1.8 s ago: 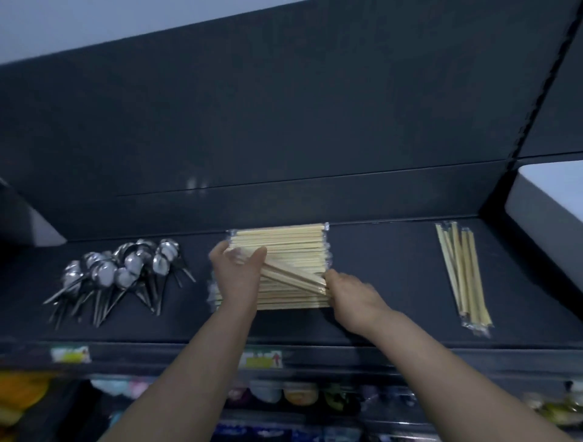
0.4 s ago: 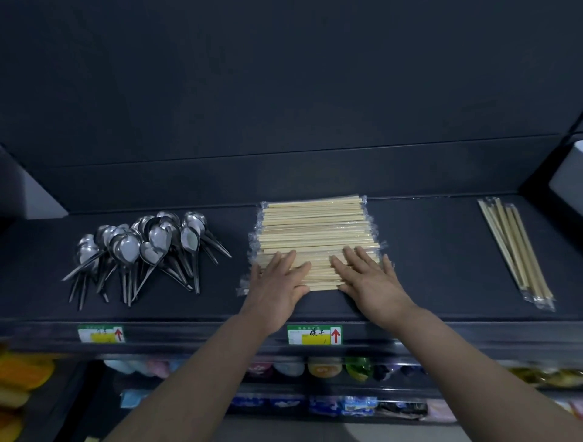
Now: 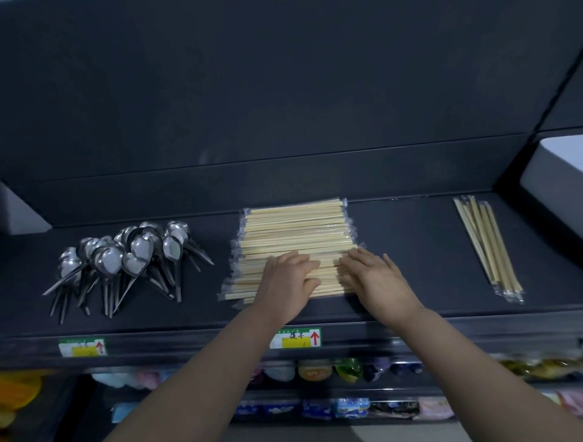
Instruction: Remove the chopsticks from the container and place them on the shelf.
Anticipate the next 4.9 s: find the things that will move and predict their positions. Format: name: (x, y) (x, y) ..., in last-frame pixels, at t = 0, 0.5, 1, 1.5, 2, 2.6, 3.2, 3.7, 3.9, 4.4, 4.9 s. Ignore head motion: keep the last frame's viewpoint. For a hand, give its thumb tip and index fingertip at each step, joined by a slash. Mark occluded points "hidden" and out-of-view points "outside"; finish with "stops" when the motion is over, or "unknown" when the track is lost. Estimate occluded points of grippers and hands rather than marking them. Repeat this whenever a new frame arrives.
bundle of wrapped chopsticks: (489, 248) (487, 244) (461, 247) (480, 174) (482, 203) (352, 233) (285, 290) hidden hidden hidden hidden
left hand: (319, 276)/(320, 256) (452, 254)/(448, 237) (481, 244)/(457, 224) (518, 195)/(515, 190) (529, 199)/(524, 190) (349, 212)/(306, 204) (262, 307)/(252, 295) (266, 298)/(259, 268) (252, 283)/(237, 260) (254, 273)/(232, 254) (228, 258)/(230, 242)
right hand: (343, 272)/(336, 252) (523, 271)/(501, 241) (542, 261)/(524, 251) (479, 244)/(474, 220) (472, 252)/(473, 226) (400, 258)/(406, 249) (306, 311)/(306, 280) (307, 284)/(311, 260) (326, 272)/(337, 247) (331, 262)/(352, 237) (309, 263)/(316, 235)

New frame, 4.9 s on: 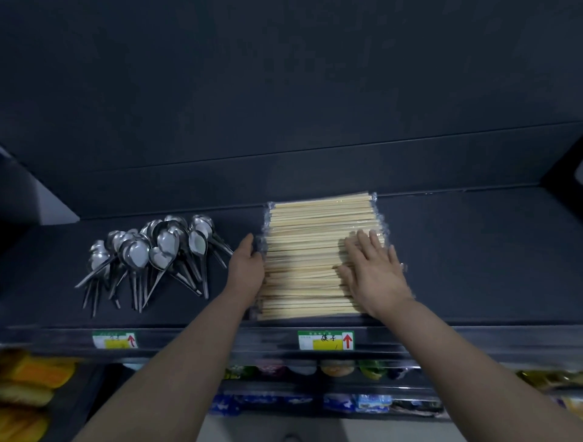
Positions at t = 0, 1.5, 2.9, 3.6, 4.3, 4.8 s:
left hand: (256, 255)/(257, 237) (251, 272)/(259, 260) (275, 225)/(267, 225) (268, 219)/(253, 208) (250, 263)/(247, 245) (277, 260)/(261, 245)
right hand: (341, 262)/(348, 233) (309, 287)/(312, 255) (316, 239)/(326, 216) (308, 241)/(317, 217) (308, 271)/(313, 242) (360, 264)/(378, 241)

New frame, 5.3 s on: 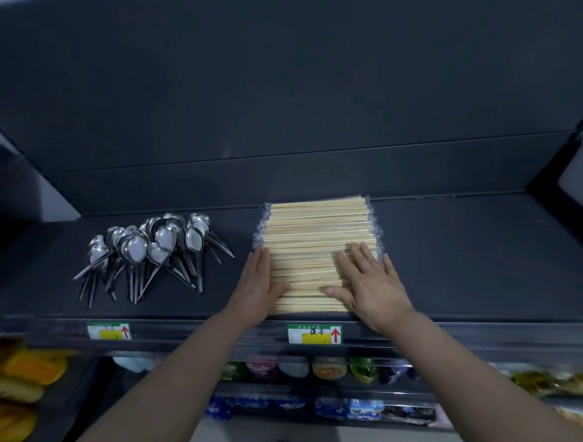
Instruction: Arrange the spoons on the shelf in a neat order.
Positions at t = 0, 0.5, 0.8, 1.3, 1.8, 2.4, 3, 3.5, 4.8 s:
small stack of steel spoons: hidden hidden hidden hidden hidden hidden (146, 256) (137, 240) (146, 251)
left hand: (285, 277)/(263, 245) (243, 259)/(250, 246) (152, 257)/(156, 241) (104, 252)/(100, 229) (150, 246)/(150, 225) (131, 229)/(138, 219) (134, 232)/(137, 233) (124, 223)/(119, 226) (132, 228)/(128, 231)
right hand: (326, 284)/(338, 246) (292, 273)/(281, 257) (205, 264)/(205, 251) (114, 256)/(129, 232) (151, 248)/(161, 226) (185, 244)/(182, 237) (149, 242)/(144, 238) (135, 239)/(139, 236) (144, 246)/(142, 246)

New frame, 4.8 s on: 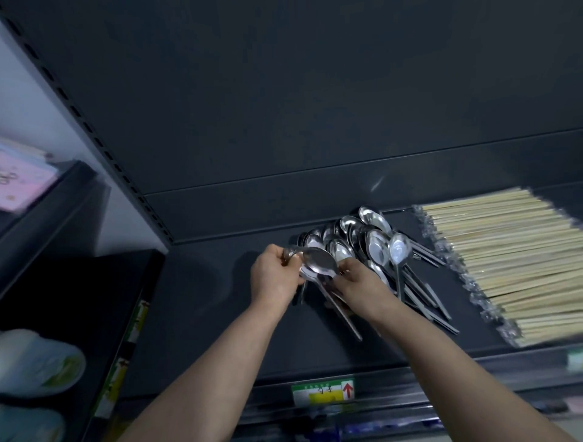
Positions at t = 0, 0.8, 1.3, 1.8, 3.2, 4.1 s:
small stack of steel spoons: (332, 281) (359, 265) (354, 268) (314, 263) (240, 258) (237, 258)
left hand: (294, 253)/(292, 258) (301, 241)/(296, 244) (292, 239)/(292, 252) (256, 247)/(259, 248) (212, 257)/(208, 257) (331, 240)/(327, 243)
right hand: (331, 274)/(328, 274) (361, 274)/(353, 254) (357, 277)/(350, 261) (317, 274)/(307, 263) (243, 255)/(238, 246) (389, 262)/(373, 246)

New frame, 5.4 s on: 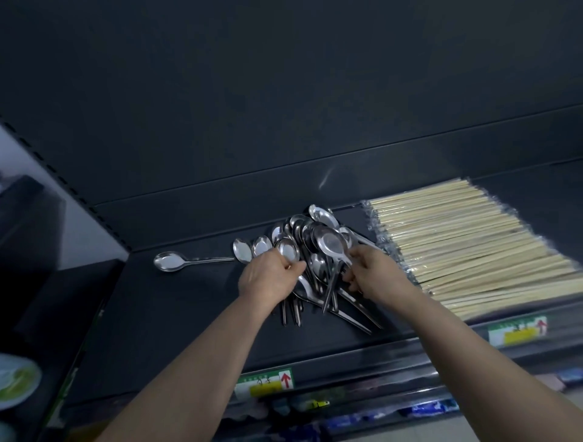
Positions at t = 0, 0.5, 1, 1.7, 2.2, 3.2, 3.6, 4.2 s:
small stack of steel spoons: (348, 260) (309, 274) (346, 286) (395, 259) (360, 258) (304, 266) (244, 283) (194, 268)
left hand: (299, 259)/(287, 278) (252, 256)/(256, 265) (312, 240)/(313, 251) (341, 232)/(334, 231) (338, 220)/(329, 225) (255, 249)/(255, 257) (210, 262)/(207, 267) (155, 270)/(151, 268)
right hand: (354, 262)/(340, 254) (313, 279)/(305, 271) (343, 276)/(329, 280) (395, 245)/(385, 240) (360, 240)/(349, 244) (308, 268)/(295, 259) (231, 283)/(219, 282) (217, 269)/(203, 262)

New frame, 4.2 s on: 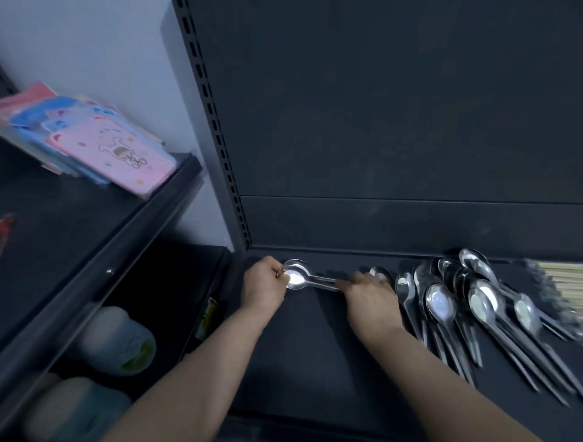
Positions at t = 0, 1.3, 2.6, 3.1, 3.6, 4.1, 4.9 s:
small stack of steel spoons: hidden (404, 352) (457, 338) (454, 341) (479, 337) (463, 329) (362, 305)
left hand: (284, 277)/(284, 275) (365, 273)/(372, 277) (430, 291)/(433, 291) (424, 293)/(423, 306) (443, 280)/(442, 281) (425, 282)/(423, 288) (337, 286)/(336, 285)
right hand: (357, 297)/(336, 283) (437, 307)/(420, 291) (502, 322)/(489, 307) (502, 320)/(497, 305) (472, 311)/(460, 304) (442, 332)/(432, 314) (362, 315)/(357, 317)

